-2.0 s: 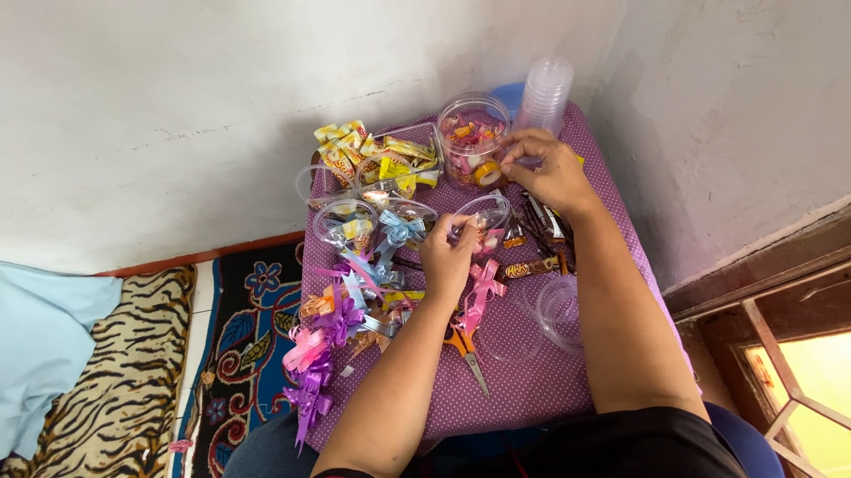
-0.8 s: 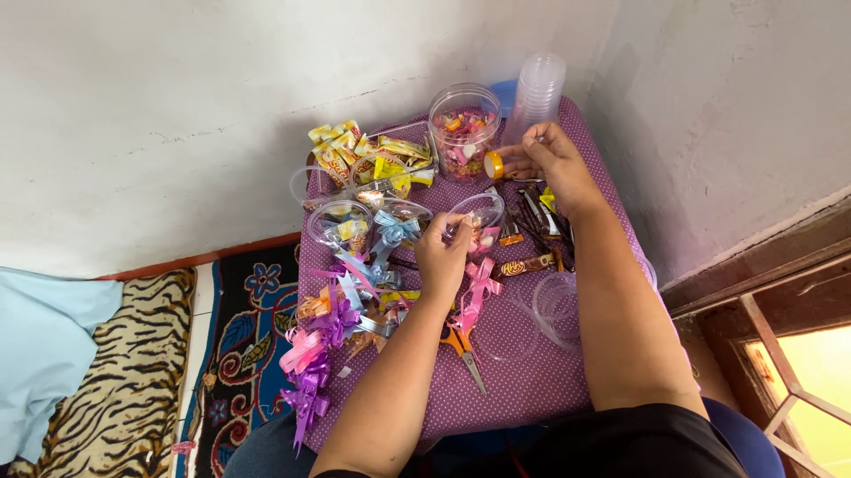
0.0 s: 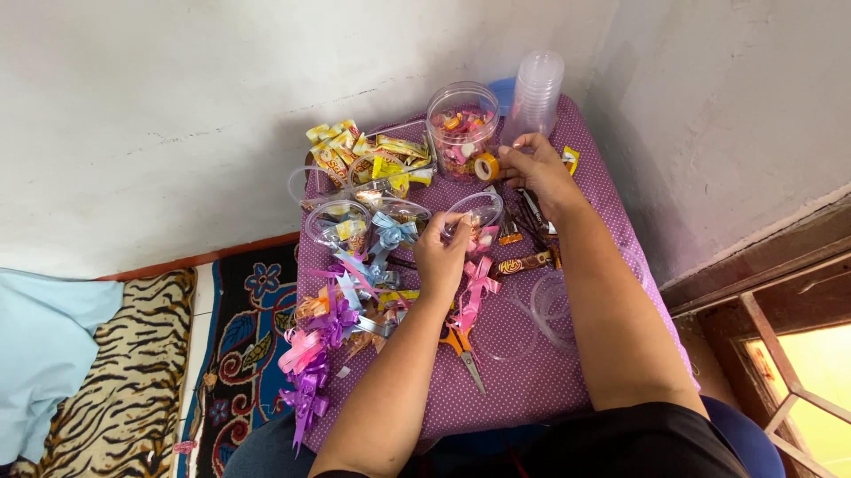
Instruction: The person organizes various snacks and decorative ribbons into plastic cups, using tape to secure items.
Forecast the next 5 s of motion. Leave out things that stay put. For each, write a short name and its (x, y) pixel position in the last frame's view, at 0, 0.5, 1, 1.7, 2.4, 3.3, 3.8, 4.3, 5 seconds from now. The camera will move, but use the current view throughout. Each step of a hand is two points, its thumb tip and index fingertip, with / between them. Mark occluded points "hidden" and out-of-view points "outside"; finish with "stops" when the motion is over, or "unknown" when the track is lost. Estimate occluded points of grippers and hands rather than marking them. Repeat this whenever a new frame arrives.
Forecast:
clear plastic candy cup with ring handle: (477, 219) (478, 218) (477, 218) (486, 223) (488, 225) (505, 219) (499, 209) stops
left hand: (473, 226)/(471, 222) (474, 225)/(470, 221) (473, 226)/(471, 221) (478, 227)/(477, 221) (478, 226)/(478, 220) (492, 215)/(490, 213) (488, 209)/(484, 203) stops
right hand: (501, 149)/(518, 145) (490, 160)/(512, 141) (486, 165)/(507, 134) (483, 174)/(499, 133) (481, 179)/(503, 122) (491, 176)/(507, 118) (512, 146)/(508, 144) (506, 157)/(503, 173) (520, 159)/(518, 156)

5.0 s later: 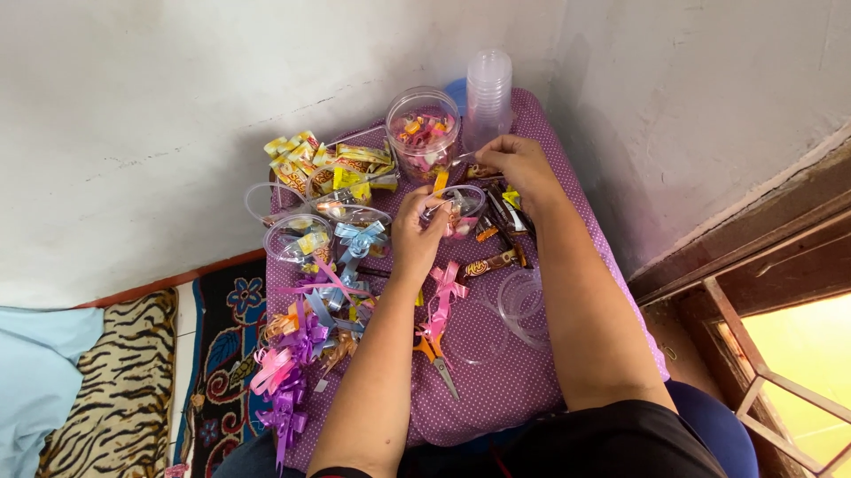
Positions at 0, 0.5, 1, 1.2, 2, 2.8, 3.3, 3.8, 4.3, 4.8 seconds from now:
clear plastic candy cup with ring handle: (461, 212) (459, 213) (451, 208) (450, 208) (444, 207) stops
right hand: (479, 159)/(477, 156) (500, 137)/(503, 146) (469, 183)/(480, 177) (467, 202)/(480, 191) (459, 201)/(474, 201) (452, 191)/(457, 192) (473, 129)/(474, 171) (459, 198)/(488, 188) (462, 208)/(464, 175) (462, 227)/(442, 165)

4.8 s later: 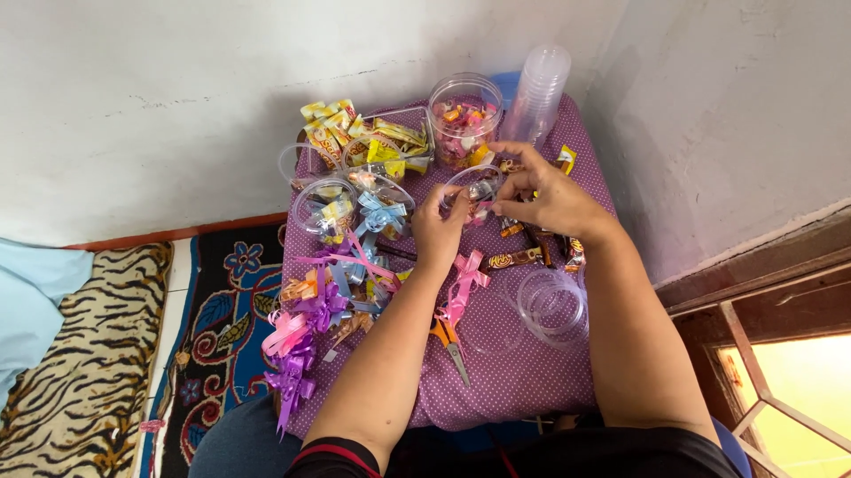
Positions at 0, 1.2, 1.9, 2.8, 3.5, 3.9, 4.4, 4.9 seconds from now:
right hand: (501, 215)/(490, 150) (486, 204)/(476, 141) (485, 200)/(472, 142) (476, 191)/(485, 132) (484, 196)/(485, 138) (480, 195)/(480, 141) (478, 194)/(484, 144) (484, 191)/(490, 142)

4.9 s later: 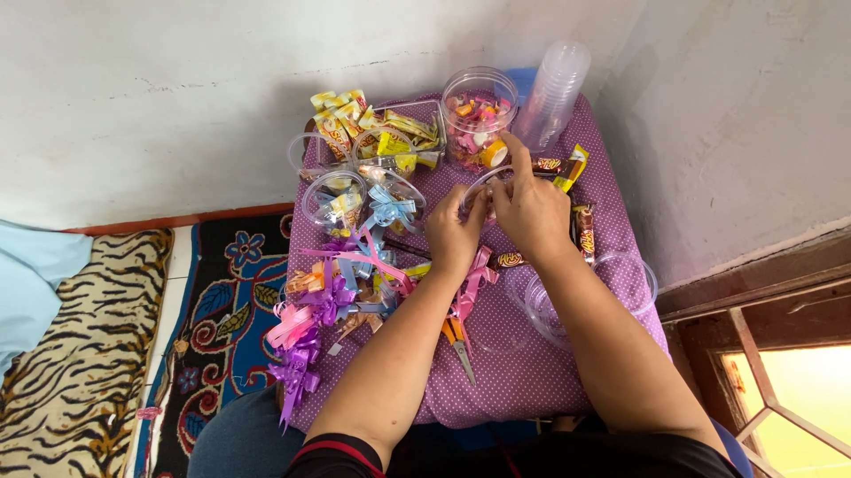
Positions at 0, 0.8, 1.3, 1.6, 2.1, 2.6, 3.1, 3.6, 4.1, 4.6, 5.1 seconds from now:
right hand: (497, 187)/(506, 137) (499, 188)/(508, 178) (506, 196)/(510, 185) (513, 200)/(513, 185) (512, 207)/(506, 181) (505, 195)/(501, 181) (507, 199)/(506, 165) (501, 198)/(504, 193) (501, 196)/(501, 187) (502, 194)/(502, 173) (529, 161)/(527, 151)

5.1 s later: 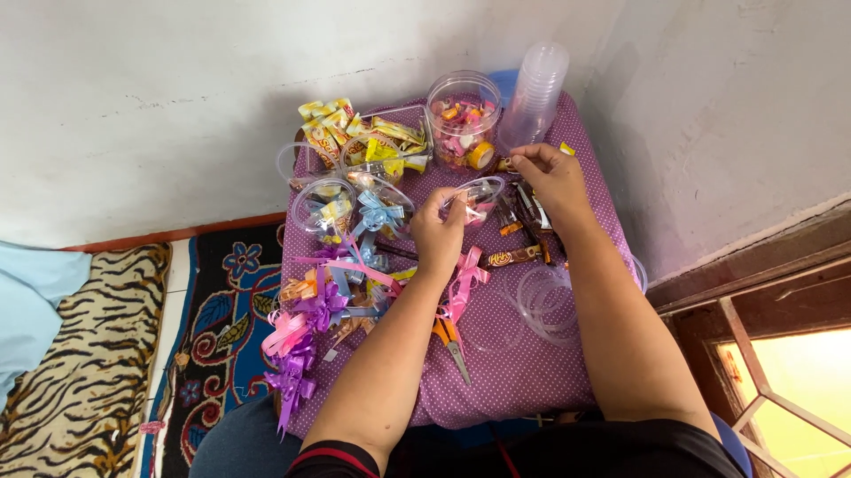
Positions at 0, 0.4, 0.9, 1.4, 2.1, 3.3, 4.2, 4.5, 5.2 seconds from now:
small yellow tape roll: (480, 155) (480, 155) (480, 155) (480, 155) (486, 152) (538, 191) (477, 226) stops
right hand: (515, 162)/(513, 153) (511, 147)/(509, 134) (489, 125)/(486, 108) (489, 120)/(486, 117) (498, 130)/(497, 129) (564, 143)/(564, 142) (476, 200)/(472, 196) (477, 194)/(472, 190) (475, 191)/(470, 188)

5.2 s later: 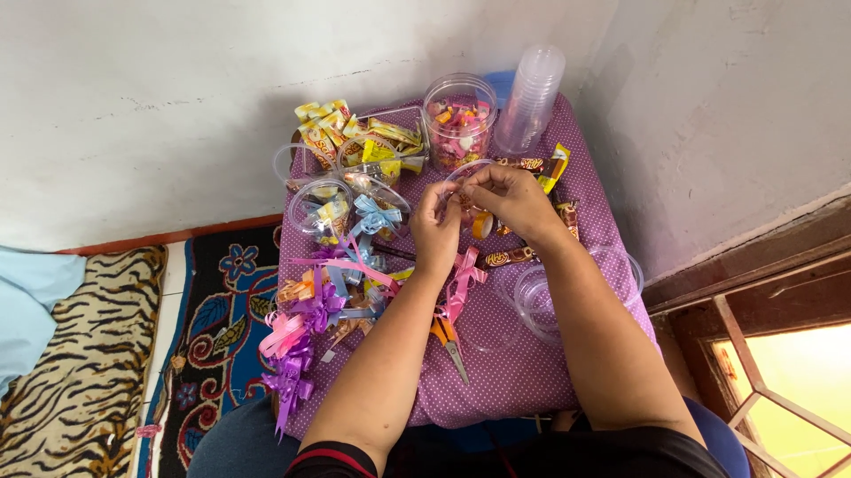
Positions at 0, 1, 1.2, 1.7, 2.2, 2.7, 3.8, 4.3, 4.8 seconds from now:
left hand: (460, 203)/(463, 189) (462, 200)/(453, 184) (462, 200)/(452, 183) (462, 201)/(459, 180) (464, 199)/(461, 170) (463, 199)/(449, 173) (467, 200)/(463, 195) stops
right hand: (474, 192)/(469, 189) (467, 195)/(463, 189) (467, 195)/(465, 189) (468, 195)/(466, 189) (467, 196)/(468, 186) (469, 195)/(464, 190) (482, 195)/(476, 174) stops

